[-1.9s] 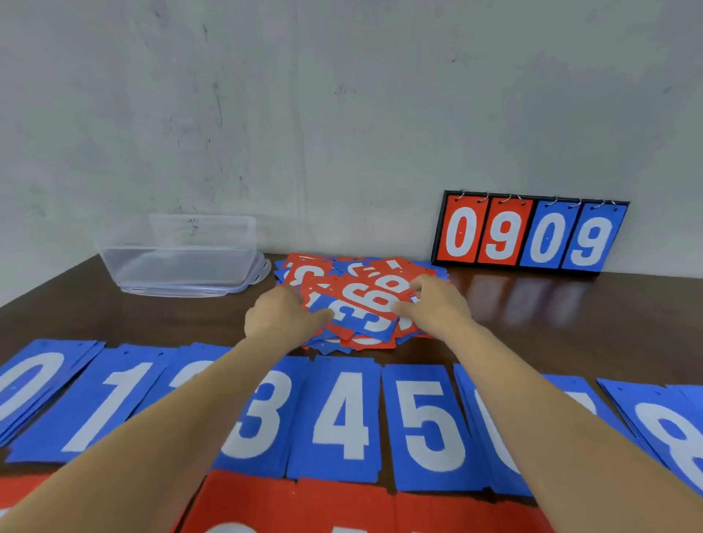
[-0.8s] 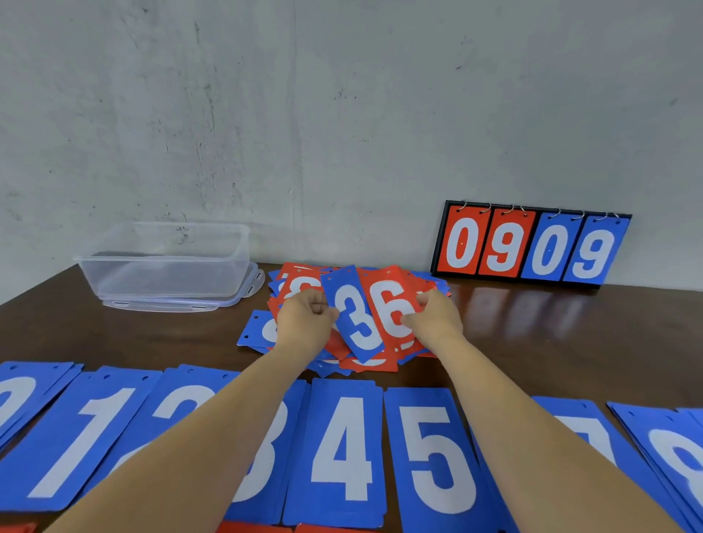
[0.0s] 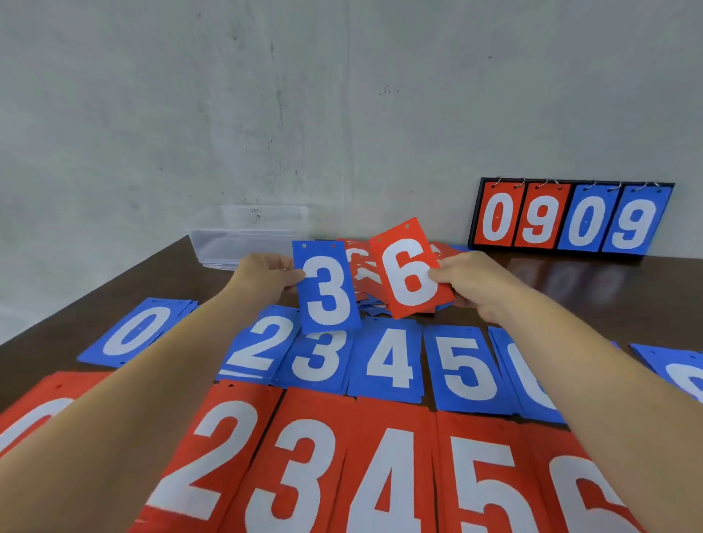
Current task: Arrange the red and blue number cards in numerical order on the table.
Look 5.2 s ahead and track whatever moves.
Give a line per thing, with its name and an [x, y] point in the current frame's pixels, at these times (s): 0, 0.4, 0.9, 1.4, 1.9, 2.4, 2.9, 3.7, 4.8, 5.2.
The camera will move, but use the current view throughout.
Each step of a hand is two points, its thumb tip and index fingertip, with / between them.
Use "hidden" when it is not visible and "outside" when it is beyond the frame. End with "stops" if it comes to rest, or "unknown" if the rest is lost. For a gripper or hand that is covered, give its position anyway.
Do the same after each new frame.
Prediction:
blue number 3 card: [326, 287] [326, 335] [331, 352] [330, 355] stops
red number 6 card: [409, 269] [436, 337] [572, 453] [598, 518] [585, 516] stops
red number 1 card: hidden [373, 280] [373, 280] [373, 280] [373, 280] [373, 280] [375, 279] [371, 258] [287, 297] [224, 333]
red number 6 card: hidden hidden hidden hidden hidden [400, 274] [397, 266] [368, 222] [386, 301] [393, 355]
left hand: [300, 273]/[301, 279] [310, 313]/[307, 308] [312, 331]/[308, 318] [361, 347]/[356, 315] [367, 324]/[363, 297] [335, 283]/[322, 273] [378, 288]/[336, 270] [343, 243]/[336, 241] [256, 252]/[257, 262] [204, 282]/[203, 295]
right hand: [425, 271]/[425, 271] [459, 343]/[455, 344] [615, 490]/[621, 458] outside [517, 371]/[514, 369] [444, 288]/[453, 298] [407, 262]/[404, 250] [379, 242]/[374, 242] [415, 271]/[409, 279] [423, 320]/[420, 325]

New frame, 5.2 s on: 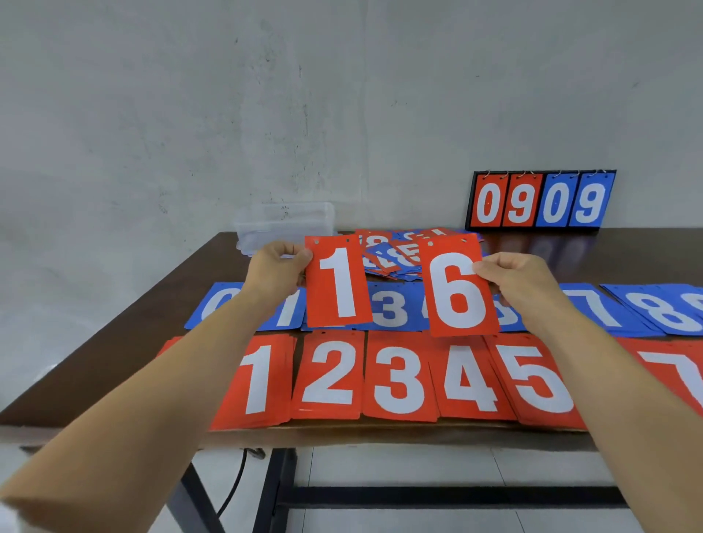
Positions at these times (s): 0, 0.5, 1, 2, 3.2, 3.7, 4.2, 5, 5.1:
red number 1 card: [337, 281] [259, 362] [256, 377] stops
red number 6 card: [458, 286] [474, 338] [514, 358] [681, 366] [604, 384] stops
red number 5 card: [409, 254] [409, 254] [409, 254] [409, 254] [409, 254] [409, 254] [409, 254] [380, 243] [367, 245]
left hand: [306, 250]/[308, 259] [236, 313]/[234, 323] [231, 343]/[225, 337] [439, 306]/[421, 290] [450, 281]/[432, 269] [379, 246]/[371, 239] [393, 256]/[373, 243] [379, 244]/[371, 243] [367, 245]/[360, 243]
right hand: [475, 261]/[471, 266] [486, 305]/[487, 310] [527, 326]/[529, 321] outside/[702, 341] [558, 296]/[560, 291] [465, 251]/[473, 258] [408, 256]/[438, 242] [405, 236]/[413, 242] [403, 255]/[426, 244]

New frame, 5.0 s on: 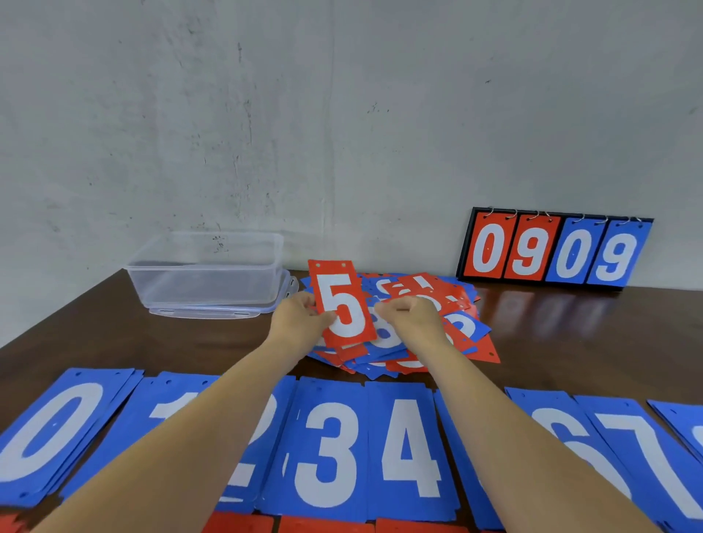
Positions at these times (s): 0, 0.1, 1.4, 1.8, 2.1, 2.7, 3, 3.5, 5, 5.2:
red number 5 card: [341, 303] [322, 305] [368, 305] [447, 326] [522, 373] outside outside outside outside outside
blue number 8 card: [383, 329] [373, 326] [463, 294] [583, 315] [693, 351] outside outside outside outside outside
left hand: [335, 313]/[325, 308] [316, 314]/[309, 308] [357, 318]/[352, 315] [438, 346]/[431, 355] [521, 395]/[519, 407] outside outside outside [561, 451]/[522, 393] [494, 417]/[462, 366]
right hand: [374, 302]/[385, 305] [370, 326]/[404, 307] [471, 301]/[484, 312] [597, 327]/[608, 338] outside outside outside outside [680, 434]/[690, 434] [610, 400]/[615, 395]

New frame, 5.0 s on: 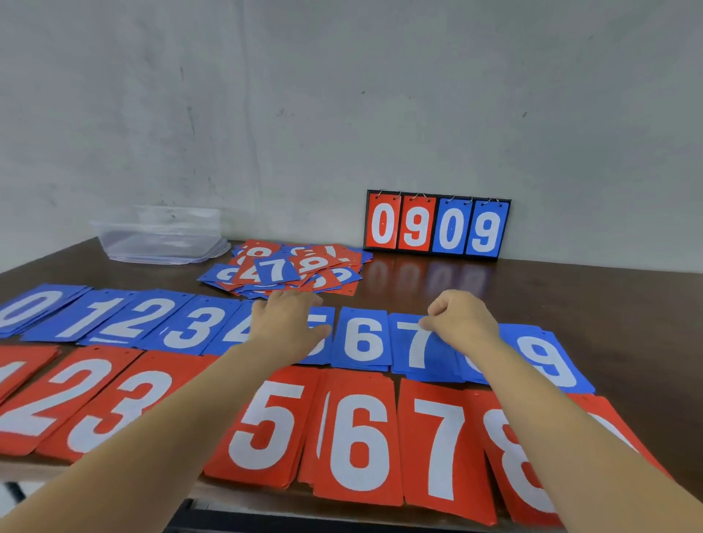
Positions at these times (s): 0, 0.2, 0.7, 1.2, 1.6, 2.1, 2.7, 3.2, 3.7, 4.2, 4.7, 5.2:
blue number 7 card: [275, 270] [275, 270] [275, 270] [274, 269] [277, 273] [275, 261] [278, 247] [306, 270] [385, 290] [418, 334] [415, 345] [423, 341]
red number 9 card: [312, 263] [312, 263] [312, 263] [308, 261] [313, 262] [316, 245] [327, 235] [359, 251] [454, 296] [587, 368] [633, 449] [624, 468]
left hand: [329, 321]/[320, 291] [294, 303]/[288, 277] [231, 273]/[226, 262] [276, 269]/[252, 250] [280, 278]/[254, 256] [281, 276]/[258, 234] [265, 253]/[255, 231] [292, 271]/[292, 267] [375, 293]/[361, 287] [409, 339]/[393, 321] [413, 347]/[393, 320] [414, 340]/[391, 297]
right hand: [425, 321]/[437, 324] [383, 300]/[396, 301] [333, 273]/[342, 280] [304, 260]/[341, 248] [310, 269]/[339, 244] [330, 247]/[329, 245] [346, 237]/[354, 240] [386, 244]/[387, 236] [474, 283]/[470, 272] [600, 343]/[598, 330] [644, 418]/[642, 395] [596, 419]/[601, 387]

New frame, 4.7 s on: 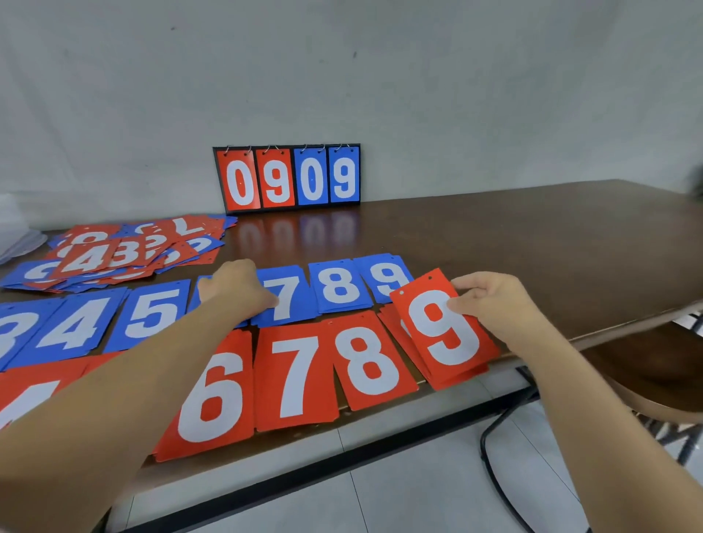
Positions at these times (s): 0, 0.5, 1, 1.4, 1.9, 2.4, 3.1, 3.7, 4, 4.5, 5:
red number 9 card: [442, 326] [435, 339] [443, 328] stops
red number 4 card: [86, 259] [86, 259] [86, 259] [86, 259] [88, 255] [91, 248] [69, 222] outside outside outside outside
red number 3 card: [124, 254] [124, 254] [124, 254] [124, 254] [117, 247] [122, 249] [137, 204] [126, 213] [86, 260] outside outside
left hand: [273, 297]/[251, 277] [271, 290]/[243, 253] [175, 286]/[148, 249] [77, 275]/[52, 245] [97, 252]/[56, 259] [67, 257]/[55, 248] [29, 220]/[35, 215] outside outside outside outside
right hand: [450, 301]/[450, 285] [420, 313]/[423, 288] [282, 264]/[286, 239] [174, 245]/[187, 227] [101, 255]/[147, 237] [143, 248]/[147, 249] [160, 209]/[158, 209] [153, 210]/[155, 214] [115, 262]/[117, 267] outside outside

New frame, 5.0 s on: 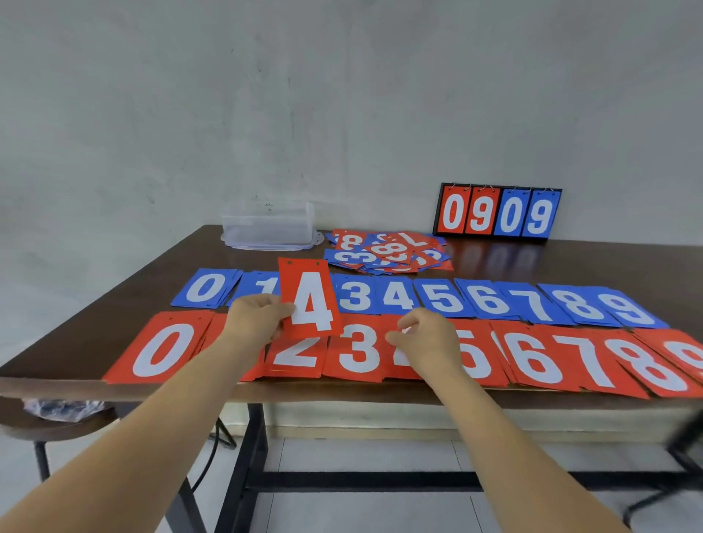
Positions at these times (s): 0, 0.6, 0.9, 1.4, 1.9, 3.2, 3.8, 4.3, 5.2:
red number 4 card: [310, 298] [408, 342] [410, 350] [404, 362] stops
blue number 3 card: [350, 258] [350, 258] [350, 258] [350, 258] [350, 258] [348, 255] [350, 245] [352, 222] [375, 244]
red number 8 card: [388, 249] [388, 249] [388, 249] [388, 249] [388, 249] [392, 246] [402, 221] [426, 224] [458, 237]
left hand: [291, 304]/[293, 309] [391, 334]/[384, 329] [396, 341]/[376, 325] [372, 286]/[357, 271] [341, 260]/[326, 255] [343, 256]/[318, 238] [337, 242]/[327, 234] [341, 223]/[339, 226] [363, 224]/[358, 232]
right hand: [388, 329]/[399, 320] [499, 328]/[499, 330] [496, 320]/[494, 322] [459, 274]/[455, 278] [422, 253]/[427, 258] [386, 251]/[401, 232] [406, 217]/[407, 218] [428, 230]/[435, 217] [473, 247]/[474, 236]

